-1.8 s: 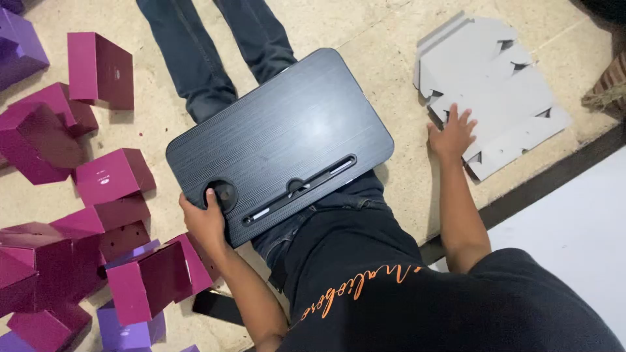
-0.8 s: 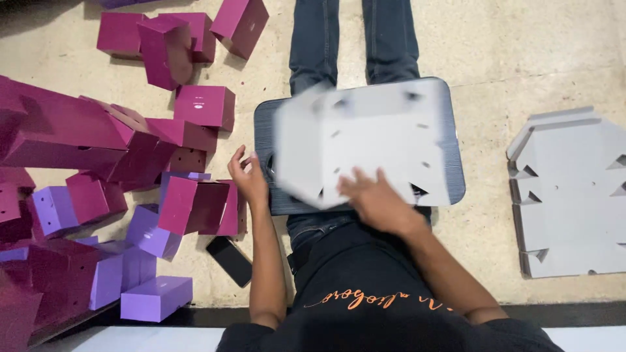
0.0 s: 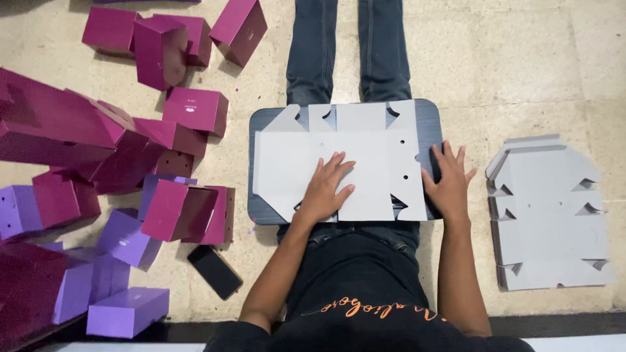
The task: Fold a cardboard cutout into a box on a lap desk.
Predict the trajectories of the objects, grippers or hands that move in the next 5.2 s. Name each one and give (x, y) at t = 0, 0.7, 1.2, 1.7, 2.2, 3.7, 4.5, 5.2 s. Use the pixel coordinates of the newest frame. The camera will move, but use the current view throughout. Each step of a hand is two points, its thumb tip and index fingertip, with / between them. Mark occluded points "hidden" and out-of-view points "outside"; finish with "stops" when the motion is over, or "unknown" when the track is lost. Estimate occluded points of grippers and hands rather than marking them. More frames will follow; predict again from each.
magenta and grey cardboard box cutout: (340, 161) (328, 162) stops
left hand: (352, 186)/(355, 163) (385, 196)/(370, 161) (384, 199)/(366, 161) (387, 202)/(369, 163) (385, 202)/(367, 162) (388, 202)/(366, 161) (391, 204)/(367, 161) (389, 208)/(368, 162)
right hand: (421, 173)/(432, 147) (375, 190)/(365, 168) (376, 149)/(376, 126) (375, 162)/(380, 137) (368, 172)/(373, 145) (381, 172)/(378, 147) (387, 186)/(384, 163) (385, 180)/(387, 165)

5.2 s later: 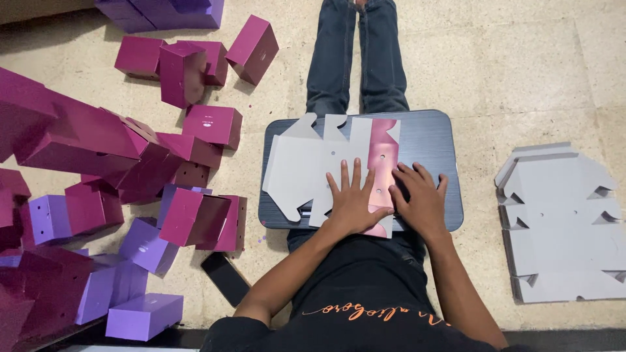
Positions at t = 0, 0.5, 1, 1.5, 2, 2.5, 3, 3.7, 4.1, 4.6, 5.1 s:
magenta and grey cardboard box cutout: (335, 173) (341, 170) (339, 169) (344, 170) (340, 168) (340, 165) (356, 155) (388, 136) (379, 136) stops
left hand: (393, 213)/(372, 169) (400, 220)/(380, 173) (401, 215)/(376, 168) (413, 207)/(391, 157) (401, 206)/(385, 168) (375, 195)/(379, 162) (374, 192)/(390, 184) (365, 195)/(369, 204) (375, 184)/(390, 188) (379, 182)/(384, 200) (384, 189)/(375, 207)
right hand: (389, 186)/(391, 172) (398, 181)/(405, 166) (403, 170)/(403, 158) (428, 168)/(458, 150) (443, 170)/(462, 167) (440, 169)/(457, 165) (416, 177)/(418, 192) (385, 180)/(376, 192) (375, 179)/(379, 188) (401, 174)/(377, 192) (374, 183)/(378, 193)

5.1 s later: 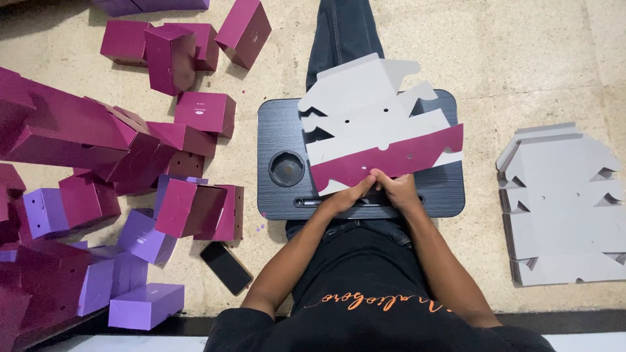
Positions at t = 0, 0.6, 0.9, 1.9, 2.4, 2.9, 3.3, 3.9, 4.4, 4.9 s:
magenta and grey cardboard box cutout: (377, 124) (371, 125) (366, 124) (365, 124) (364, 124) (371, 125) (370, 127) (357, 121) (364, 130) (381, 122)
left hand: (385, 177)/(375, 195) (369, 167)/(365, 191) (366, 165)/(359, 190) (370, 168)/(360, 192) (376, 168)/(361, 185) (288, 151)/(289, 134) (338, 163)/(343, 162) (325, 153)/(326, 162) (328, 176)/(332, 174) (326, 162)/(331, 167)
right hand: (374, 171)/(378, 182) (408, 156)/(380, 171) (388, 152)/(385, 165) (419, 146)/(399, 160) (429, 145)/(402, 160) (438, 145)/(415, 137) (435, 154)/(408, 135) (392, 156)/(385, 132) (386, 150)/(383, 137) (397, 149)/(401, 134)

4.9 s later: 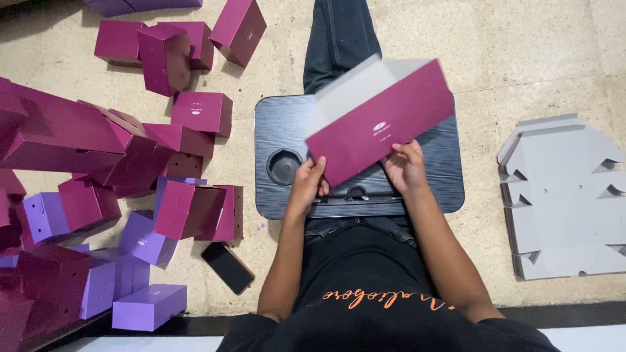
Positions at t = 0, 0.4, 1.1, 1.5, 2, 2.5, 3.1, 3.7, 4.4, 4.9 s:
magenta and grey cardboard box cutout: (377, 117) (365, 124) (368, 127) (358, 133) (362, 136) (358, 142) (361, 136) (356, 140) (351, 143) (345, 141)
left hand: (323, 160)/(327, 164) (351, 174)/(354, 171) (359, 178)/(367, 170) (342, 172)/(353, 181) (352, 174)/(359, 185) (360, 174)/(366, 181) (348, 166)/(352, 186) (359, 167)/(358, 186) (370, 163)/(363, 184) (354, 162)/(354, 187)
right hand: (394, 144)/(398, 130) (375, 156)/(380, 144) (373, 159)/(369, 161) (361, 170)/(365, 169) (363, 171)/(365, 175) (387, 152)/(365, 164) (362, 167)/(365, 171) (368, 162)/(366, 169) (381, 156)/(368, 177) (369, 153)/(367, 173)

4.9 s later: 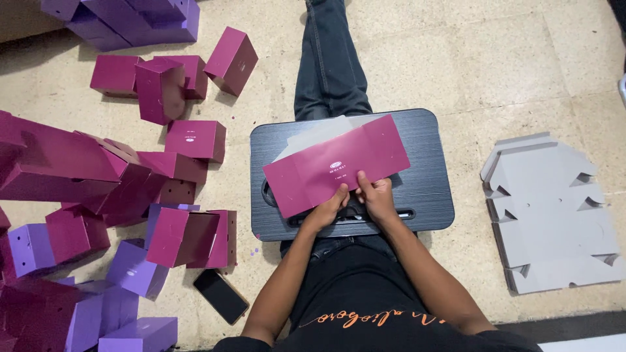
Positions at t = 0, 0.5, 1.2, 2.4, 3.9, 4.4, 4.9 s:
magenta and grey cardboard box cutout: (335, 162) (329, 165) (332, 166) (343, 157) (323, 170) (362, 165) (355, 163)
left hand: (344, 182)/(345, 206) (339, 181)/(345, 207) (337, 181)/(343, 207) (345, 187)/(342, 213) (327, 169)/(316, 142) (313, 168)/(314, 134) (320, 168)/(319, 134)
right hand: (359, 173)/(358, 192) (351, 183)/(351, 199) (388, 166)/(363, 191) (361, 179)/(366, 189) (344, 203)/(330, 204) (395, 175)/(366, 151) (405, 164)/(370, 150)

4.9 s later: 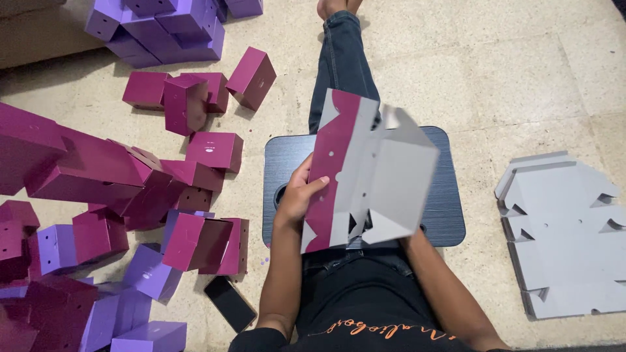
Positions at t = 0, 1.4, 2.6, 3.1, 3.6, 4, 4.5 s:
magenta and grey cardboard box cutout: (364, 174) (380, 146) (375, 167) (372, 164) (377, 168) stops
left hand: (329, 177)/(329, 145) (360, 187)/(353, 176) (352, 192)/(356, 214) (359, 186)/(366, 208) (351, 191)/(355, 214) (356, 186)/(362, 206) (361, 191)/(365, 212)
right hand: (414, 177)/(379, 163) (390, 165)/(385, 168) (358, 202)/(364, 204) (367, 182)/(364, 187) (360, 199)/(368, 196) (368, 185)/(366, 201) (366, 188)/(368, 202)

